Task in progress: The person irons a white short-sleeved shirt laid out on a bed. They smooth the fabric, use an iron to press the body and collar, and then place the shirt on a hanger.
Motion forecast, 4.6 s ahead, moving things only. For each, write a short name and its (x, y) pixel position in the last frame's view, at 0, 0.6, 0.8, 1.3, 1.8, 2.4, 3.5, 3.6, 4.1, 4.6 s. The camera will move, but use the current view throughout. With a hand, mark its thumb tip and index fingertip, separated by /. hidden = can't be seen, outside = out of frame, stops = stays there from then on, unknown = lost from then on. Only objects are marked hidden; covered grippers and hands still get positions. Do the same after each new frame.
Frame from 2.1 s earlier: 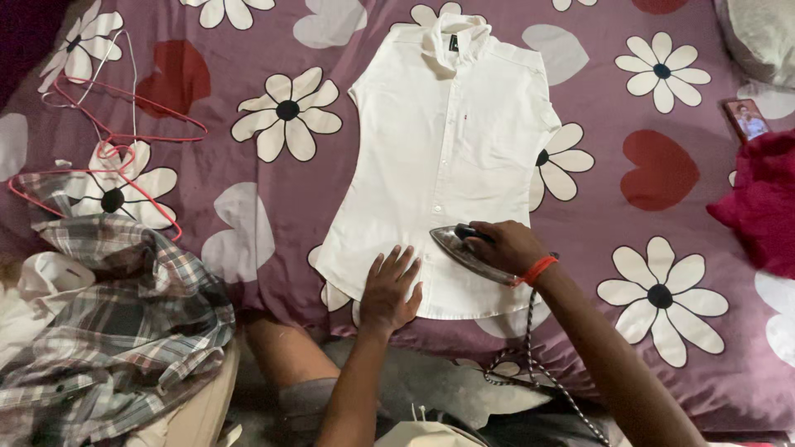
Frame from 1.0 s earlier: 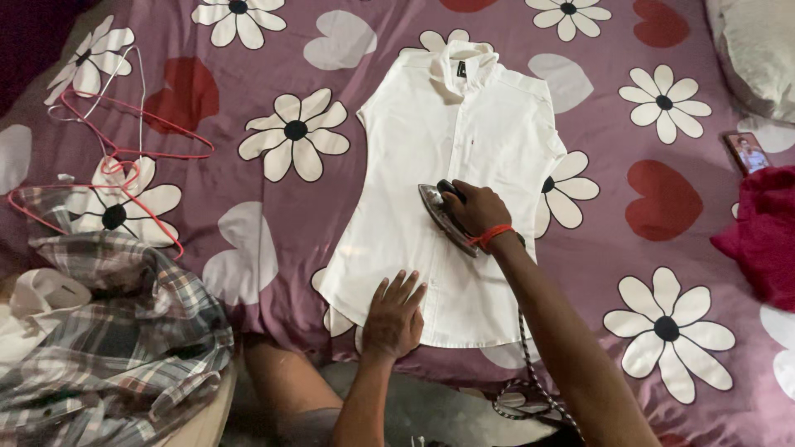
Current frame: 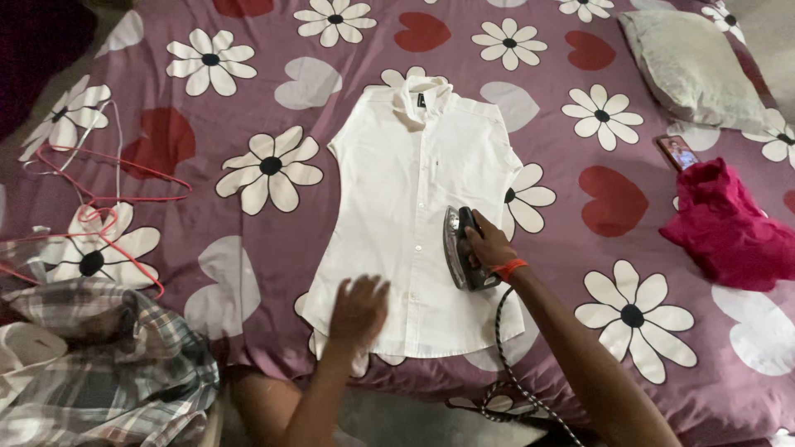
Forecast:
black and silver clothes iron: (465, 248) (441, 176) (439, 174) (437, 178) (441, 177) (459, 157) (535, 221) (588, 250) (571, 181) (504, 136)
left hand: (384, 302)/(382, 279) (334, 271)/(331, 242) (333, 269)/(331, 242) (331, 269)/(330, 240) (332, 270)/(332, 241) (334, 271)/(334, 241) (329, 270)/(329, 242) (328, 270)/(328, 243) (324, 283)/(326, 254) (323, 255)/(322, 239)
right hand: (467, 230)/(472, 212) (445, 151)/(452, 139) (444, 151)/(446, 144) (448, 149)/(449, 144) (444, 151)/(450, 142) (464, 132)/(470, 124) (542, 206)/(551, 195) (601, 243)/(605, 225) (591, 179)/(600, 169) (510, 149)/(515, 146)

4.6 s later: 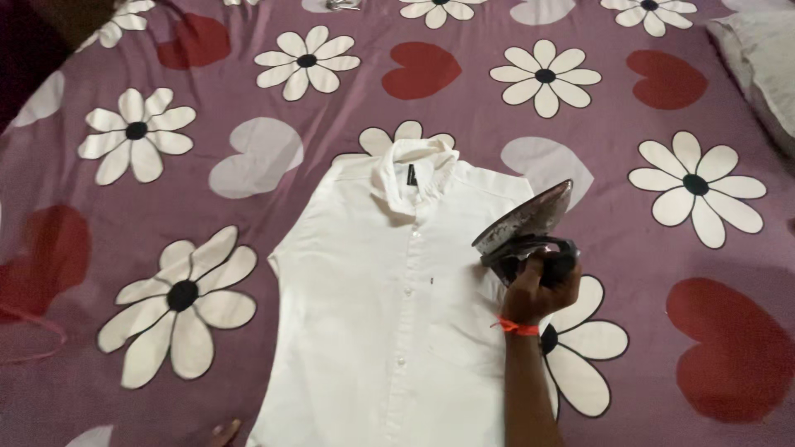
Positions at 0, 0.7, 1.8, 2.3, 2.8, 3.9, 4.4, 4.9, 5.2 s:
left hand: (251, 420)/(248, 397) (436, 166)/(436, 159) (440, 167)/(428, 146) (391, 204)/(363, 192) (394, 221)/(388, 214) (409, 250)/(401, 248) (405, 254)/(400, 252) (401, 252)/(396, 254) (402, 247)/(398, 248)
right hand: (537, 257)/(546, 254) (541, 254)/(546, 255) (540, 252)/(544, 252) (537, 254)/(541, 251) (533, 252)/(535, 256) (526, 251)/(529, 253) stops

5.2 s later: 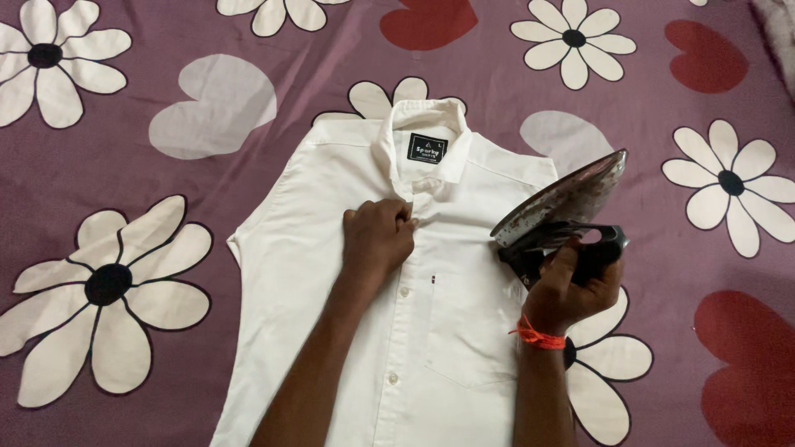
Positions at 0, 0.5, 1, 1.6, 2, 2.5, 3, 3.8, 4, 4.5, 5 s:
black and silver clothes iron: (559, 225) (557, 223) (558, 225) (536, 233) (425, 277) (390, 284) (395, 277) (457, 166) (397, 176) (389, 171) (397, 170)
left hand: (413, 222)/(407, 222) (411, 225)/(409, 217) (415, 232)/(409, 219) (418, 221)/(410, 215) (406, 206)/(399, 208) (401, 209)/(400, 205) (397, 207)/(407, 204) (403, 201)/(383, 157) (395, 205)/(383, 159) (391, 206)/(384, 161) (389, 209)/(382, 159)
right hand: (573, 242)/(579, 244) (573, 244)/(578, 245) (574, 242)/(578, 244) (559, 237)/(567, 229) (464, 248)/(473, 226) (446, 253)/(450, 229) (452, 255)/(462, 231) (503, 137)/(519, 111) (431, 129)/(440, 115) (420, 138)/(433, 136) (431, 135)/(442, 128)

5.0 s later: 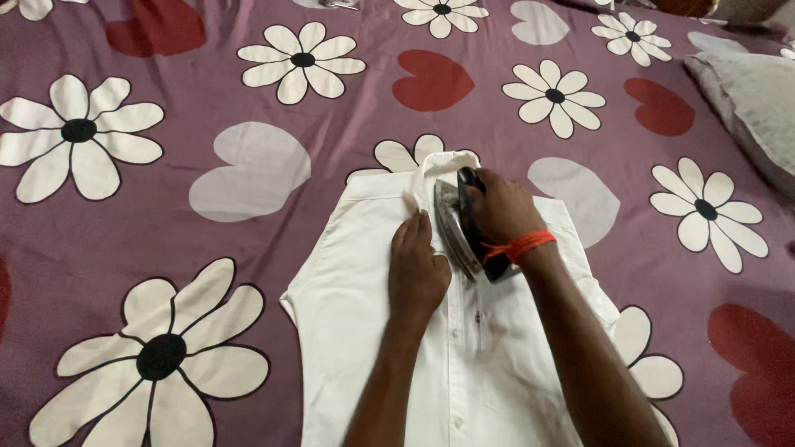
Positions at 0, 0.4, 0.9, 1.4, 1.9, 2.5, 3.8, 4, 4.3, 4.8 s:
black and silver clothes iron: (467, 226) (516, 253) (785, 394) outside (689, 253) (628, 250) stops
left hand: (431, 256)/(420, 212) (429, 252)/(417, 205) (422, 260)/(411, 225) outside outside outside outside outside outside outside
right hand: (465, 189)/(470, 182) (536, 220)/(533, 200) unknown

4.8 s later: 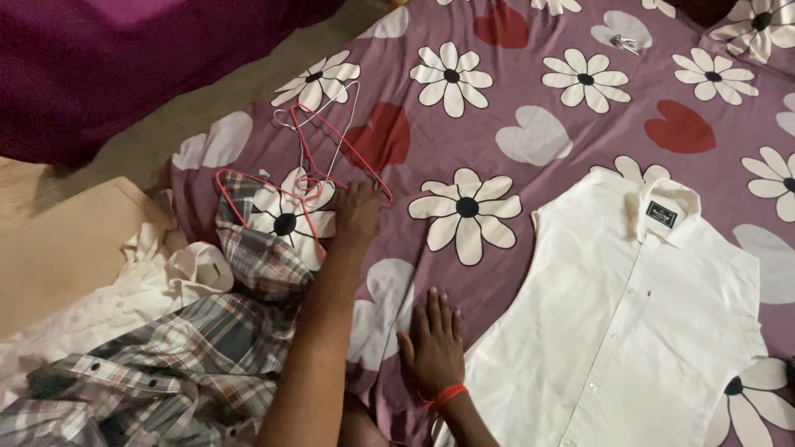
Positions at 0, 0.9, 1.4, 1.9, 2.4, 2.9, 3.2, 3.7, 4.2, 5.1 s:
white short-sleeved shirt: (615, 333) (615, 333) (615, 333) (615, 333) (615, 333) (615, 333) (615, 333) (615, 333) (594, 341) (624, 370)
red clothes hanger: (338, 158) (352, 135) (384, 145) (380, 194) (394, 125) (545, 239) (651, 380) (718, 380) (759, 344) (745, 400)
left hand: (379, 207)/(377, 197) (359, 190)/(361, 189) (359, 182)/(361, 176) (329, 173)/(325, 173) (348, 138)/(344, 140) (489, 184)/(483, 178) (587, 290)/(582, 280) (697, 273)/(707, 271) (686, 227)/(675, 202) (750, 250)/(744, 239)
right hand: (401, 331)/(421, 300) (397, 335)/(417, 305) (399, 330)/(419, 304) (400, 332)/(419, 304) (401, 324)/(419, 300) (499, 306)/(488, 285) outside/(762, 446) outside/(746, 430) (749, 403)/(755, 394) outside

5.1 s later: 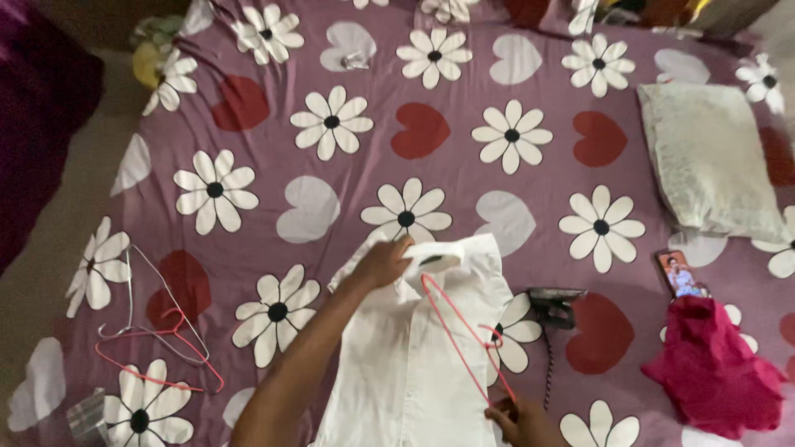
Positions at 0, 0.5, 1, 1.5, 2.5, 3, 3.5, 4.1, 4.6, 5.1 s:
white short-sleeved shirt: (414, 348) (417, 400) outside outside (386, 346) (420, 352) (423, 364) (403, 366) (444, 372) (414, 369)
red clothes hanger: (470, 341) (506, 380) (568, 446) outside outside outside outside outside outside outside
left hand: (413, 256)/(412, 245) (446, 310)/(444, 290) (485, 432)/(470, 396) outside outside outside outside outside outside outside
right hand: (488, 407)/(496, 394) outside/(548, 425) outside outside (561, 336)/(538, 320) (671, 315)/(631, 309) (739, 353)/(753, 371) (659, 364)/(663, 380) (662, 352)/(664, 380) (739, 407)/(750, 413)

